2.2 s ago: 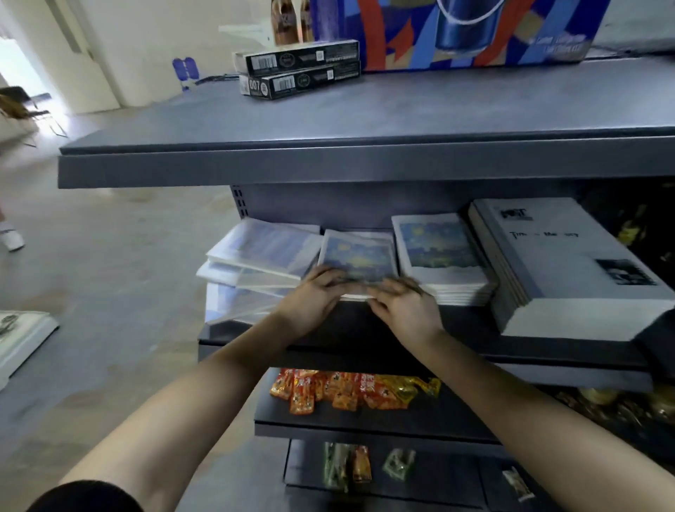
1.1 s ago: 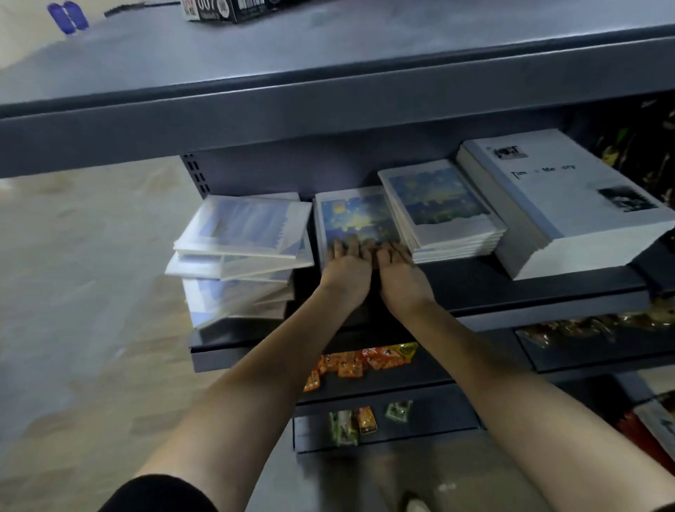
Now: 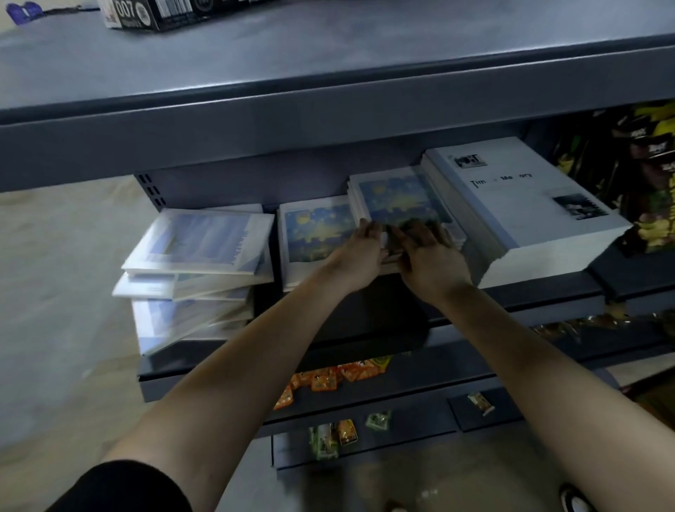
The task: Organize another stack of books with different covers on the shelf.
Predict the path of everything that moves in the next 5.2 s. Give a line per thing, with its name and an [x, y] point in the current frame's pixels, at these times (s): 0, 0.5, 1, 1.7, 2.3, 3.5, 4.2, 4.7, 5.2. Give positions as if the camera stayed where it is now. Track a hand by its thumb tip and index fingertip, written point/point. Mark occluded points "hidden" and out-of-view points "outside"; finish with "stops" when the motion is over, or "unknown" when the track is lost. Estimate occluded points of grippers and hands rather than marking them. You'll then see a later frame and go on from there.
book with pale lavender seascape cover: [200, 241] [200, 241] [200, 241] [199, 239] [204, 241] [226, 272] [309, 242] [319, 234] [313, 231]
left hand: [382, 248]/[374, 218] [350, 260]/[340, 211] [219, 273]/[209, 235] [181, 273]/[176, 250] [168, 283]/[175, 262] [225, 328]/[220, 295] [294, 283]/[298, 260] [304, 275]/[317, 263] [306, 274]/[311, 252]
right hand: [401, 254]/[394, 224] [377, 249]/[362, 220] [249, 264]/[227, 230] [206, 267]/[222, 237] [218, 272]/[227, 257] [283, 300]/[247, 295] [353, 275]/[337, 266] [347, 293]/[329, 263] [335, 276]/[327, 265]

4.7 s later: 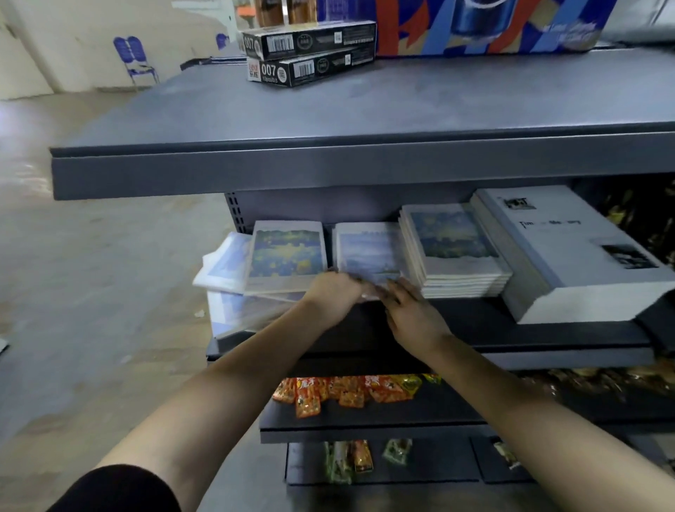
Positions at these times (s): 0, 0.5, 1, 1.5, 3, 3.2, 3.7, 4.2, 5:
book with blue and yellow starry cover: [287, 255] [287, 255] [287, 255] [266, 252] [265, 288] [273, 288] [295, 266] [370, 254] [374, 252]
left hand: [355, 289]/[367, 280] [357, 289]/[363, 269] [266, 297]/[262, 261] [253, 289]/[257, 274] [257, 347]/[258, 309] [245, 340]/[254, 303] [291, 310]/[275, 293] [346, 298]/[364, 282] [305, 293]/[310, 259]
right hand: [393, 311]/[379, 281] [383, 294]/[376, 284] [266, 291]/[274, 259] [259, 295]/[270, 261] [314, 295]/[289, 286] [319, 301]/[286, 288] [308, 307]/[301, 279] [393, 292]/[371, 270] [322, 290]/[316, 255]

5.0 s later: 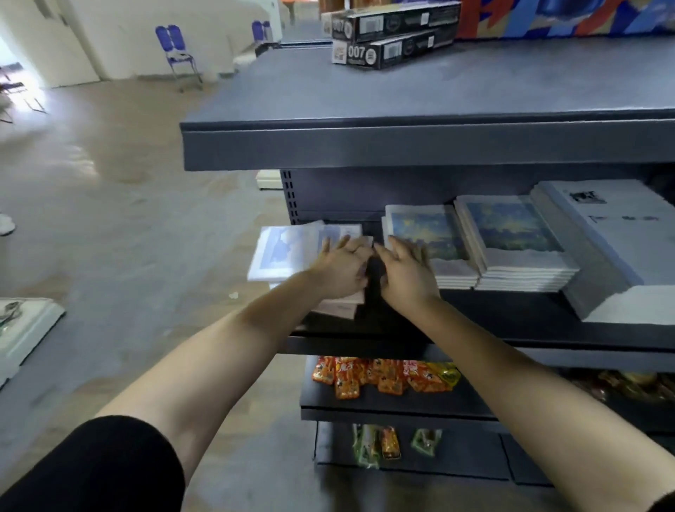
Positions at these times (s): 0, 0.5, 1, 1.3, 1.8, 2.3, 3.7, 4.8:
light blue Sea Day book: [304, 251] [304, 251] [305, 249] [313, 259] [318, 270] [310, 263] [397, 231] [428, 236]
left hand: [362, 277]/[366, 244] [251, 285]/[277, 264] [251, 274]/[267, 262] [242, 274]/[265, 265] [272, 289]/[283, 264] [283, 316]/[275, 306] [387, 267]/[385, 244] [412, 276]/[422, 244]
right hand: [379, 275]/[373, 241] [293, 277]/[296, 261] [309, 281]/[298, 259] [349, 287]/[331, 268] [312, 327]/[316, 321] [285, 302]/[289, 291] [435, 272]/[402, 255] [456, 278]/[441, 252]

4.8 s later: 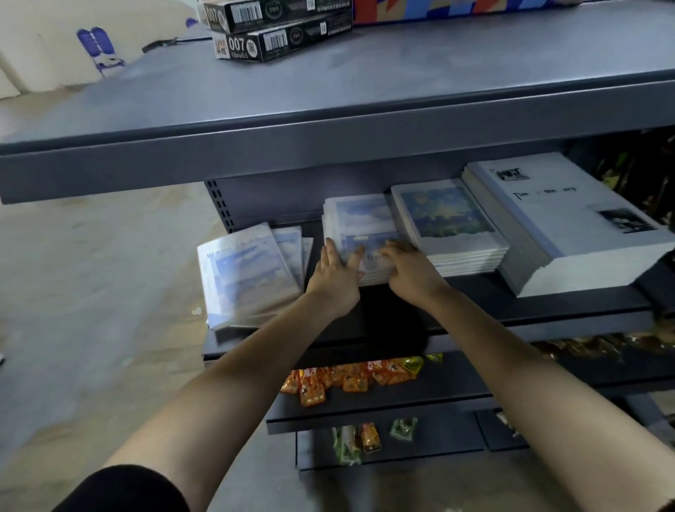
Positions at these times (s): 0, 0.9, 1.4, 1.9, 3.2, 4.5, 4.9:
white book with blue sea picture: [247, 274] [247, 274] [240, 272] [247, 275] [365, 233] [373, 229] [373, 229]
blue book with white cloud cover: [289, 248] [289, 248] [289, 248] [289, 248] [289, 248] [289, 248] [239, 273]
left hand: [353, 275]/[359, 240] [262, 321]/[242, 274] [217, 325]/[229, 292] [216, 318]/[238, 298] [372, 271]/[377, 253] [270, 311]/[247, 273] [267, 316]/[243, 274]
right hand: [396, 271]/[379, 246] [256, 300]/[244, 276] [230, 317]/[234, 284] [260, 311]/[244, 290] [400, 271]/[391, 263] [275, 303]/[273, 277] [264, 300]/[269, 275]

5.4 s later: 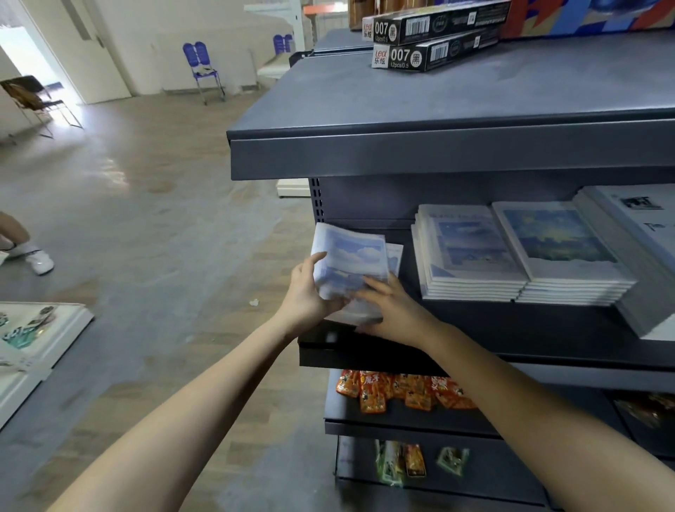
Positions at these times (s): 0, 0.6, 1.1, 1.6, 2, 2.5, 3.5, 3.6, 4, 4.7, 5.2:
blue book with white cloud cover: [351, 266] [407, 239] [494, 258] [494, 242] [493, 246] [492, 241] stops
white book with purple sky picture: [394, 257] [394, 257] [394, 257] [394, 257] [394, 257] [361, 273] [354, 281] [352, 277] [402, 226] [507, 242] [498, 235]
left hand: [343, 298]/[324, 252] [370, 262]/[363, 227] [464, 288]/[451, 255] [466, 277]/[449, 237] [443, 284]/[422, 244] [361, 317]/[337, 293] [335, 314]/[335, 291] [324, 303]/[332, 287] [373, 258]/[394, 237] [512, 276]/[489, 241] [511, 266]/[479, 235]
right hand: [355, 323]/[346, 288] [413, 282]/[397, 252] [484, 304]/[476, 272] [485, 278]/[466, 251] [479, 284]/[468, 253] [359, 321]/[357, 284] [365, 342]/[338, 315] [368, 336]/[341, 316] [426, 298]/[405, 279] [521, 284]/[512, 257] [524, 272]/[505, 251]

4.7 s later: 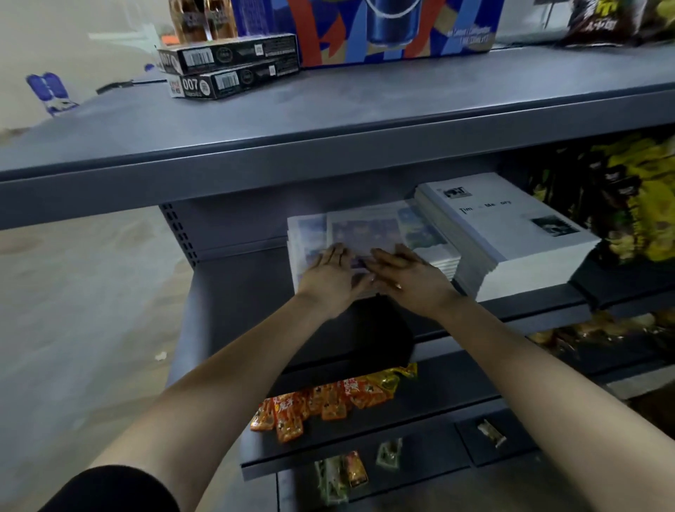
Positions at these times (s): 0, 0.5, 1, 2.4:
white book with purple sky picture: [366, 243] [360, 237] [352, 238] [332, 241]
left hand: [368, 273]/[347, 245] [367, 264]/[340, 241] [355, 268]/[333, 245] [344, 279]/[329, 248]
right hand: [375, 279]/[367, 256] [379, 267]/[362, 251] [367, 268]/[351, 257] [349, 279]/[340, 257]

